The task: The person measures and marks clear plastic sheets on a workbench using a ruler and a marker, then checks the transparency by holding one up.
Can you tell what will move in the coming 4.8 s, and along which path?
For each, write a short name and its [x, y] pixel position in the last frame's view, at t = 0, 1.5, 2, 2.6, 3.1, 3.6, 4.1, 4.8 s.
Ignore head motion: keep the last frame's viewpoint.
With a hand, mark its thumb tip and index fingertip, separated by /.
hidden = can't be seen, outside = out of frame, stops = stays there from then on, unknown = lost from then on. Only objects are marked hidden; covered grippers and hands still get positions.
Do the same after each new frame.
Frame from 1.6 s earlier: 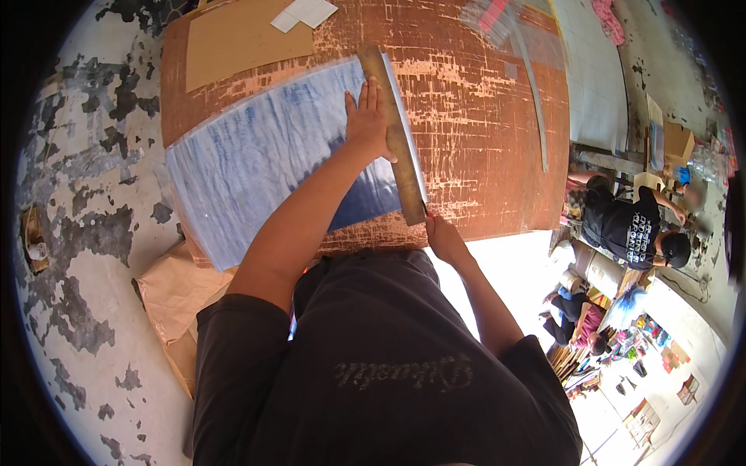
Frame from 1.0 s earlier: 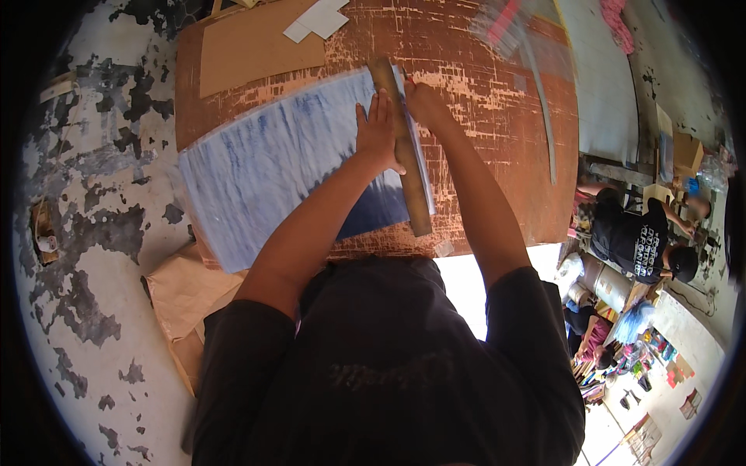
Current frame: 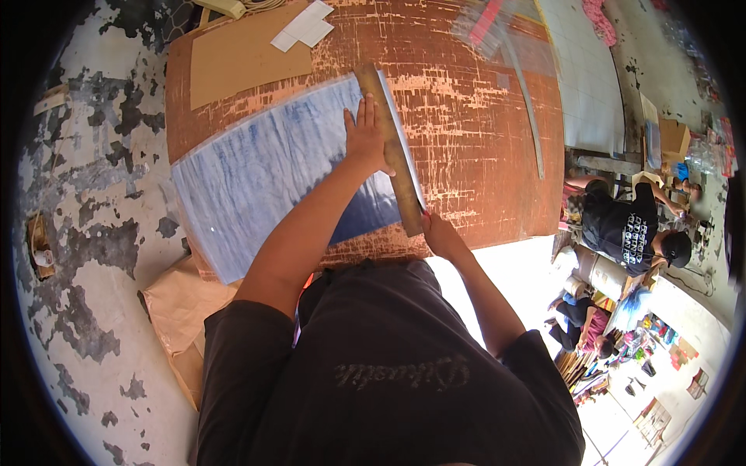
red utility knife: [424, 214] [400, 124] [426, 225] [397, 87] [382, 76] [416, 176] [425, 168] [388, 86]
right hand: [423, 214]/[429, 223] [390, 126]/[402, 138] [425, 225]/[431, 235] [396, 93]/[402, 106] [377, 91]/[384, 92] [412, 175]/[419, 187] [425, 167]/[431, 180] [377, 95]/[390, 99]

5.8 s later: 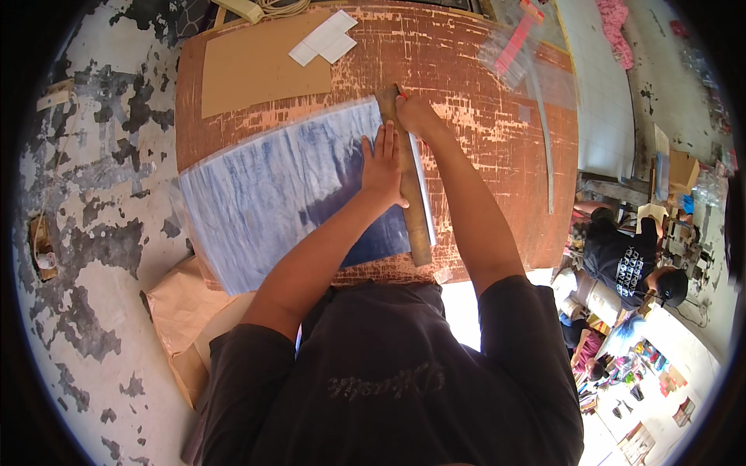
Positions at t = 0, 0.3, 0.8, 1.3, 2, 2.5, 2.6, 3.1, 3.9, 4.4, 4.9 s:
brown straightedge ruler: [407, 174] [405, 174] [401, 172] [394, 173] [448, 156] [456, 155] [459, 158] [462, 167] stops
red utility knife: [402, 96] [414, 151] [459, 186] [442, 222] [478, 222] [480, 233] [479, 238] [380, 271] [549, 175] [543, 156] [576, 272]
long thin steel ruler: [544, 132] [544, 132] [544, 132] [544, 132] [544, 132] [544, 132] [544, 132] [544, 132] [539, 110] [533, 102] [573, 206]
narrow bluish plastic strip: hidden hidden [446, 136] [480, 168] stops
left hand: [401, 205]/[392, 135] [400, 206]/[391, 133] [396, 202]/[387, 128] [395, 203]/[385, 128] [357, 220]/[334, 185] [354, 226]/[340, 193] [354, 231]/[342, 197] [345, 241]/[385, 263] [336, 247]/[319, 220] [349, 217]/[321, 195] unknown
right hand: [398, 108]/[401, 111] [407, 167]/[412, 163] [451, 188]/[454, 194] [426, 230]/[441, 223] [464, 232]/[479, 218] [472, 233]/[483, 230] [469, 235]/[477, 232] [367, 289]/[360, 283] [538, 170]/[546, 170] [535, 157]/[545, 160] [568, 270]/[575, 270]

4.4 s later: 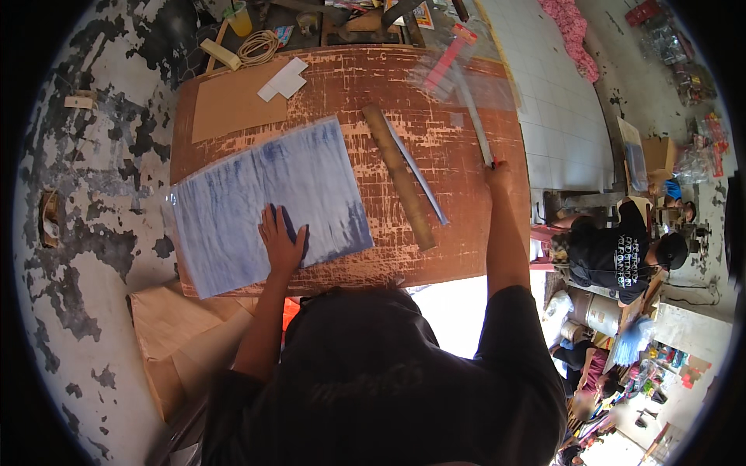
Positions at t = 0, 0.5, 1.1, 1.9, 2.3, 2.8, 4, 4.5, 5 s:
red utility knife: [495, 164] [543, 267] [403, 311] [395, 305] [392, 299] [389, 297] [391, 295] [394, 292] [420, 297]
long thin steel ruler: [473, 113] [518, 191] [362, 218] [353, 232] [350, 229] [350, 226] [347, 221] [351, 219] [357, 228]
right hand: [487, 167]/[498, 168] [533, 265]/[542, 265] [392, 311]/[398, 309] [383, 305]/[385, 309] [380, 299]/[384, 305] [379, 293]/[382, 298] [380, 294]/[384, 300] [382, 296]/[386, 301] [412, 293]/[417, 297]

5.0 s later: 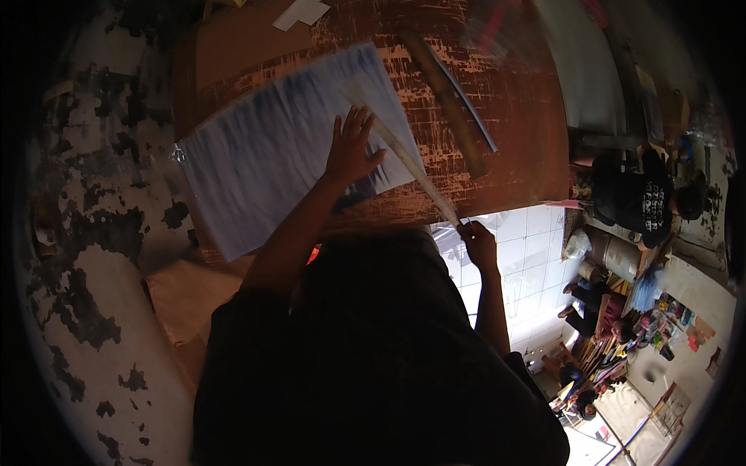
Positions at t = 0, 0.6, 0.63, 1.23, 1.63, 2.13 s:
red utility knife: [469, 230] [484, 135] stops
long thin steel ruler: [403, 157] [424, 159] stops
left hand: [383, 152]/[372, 116] [362, 210]/[347, 184] [363, 210]/[348, 185] [364, 216]/[349, 188] stops
right hand: [461, 226]/[465, 230] [476, 144]/[483, 131] stops

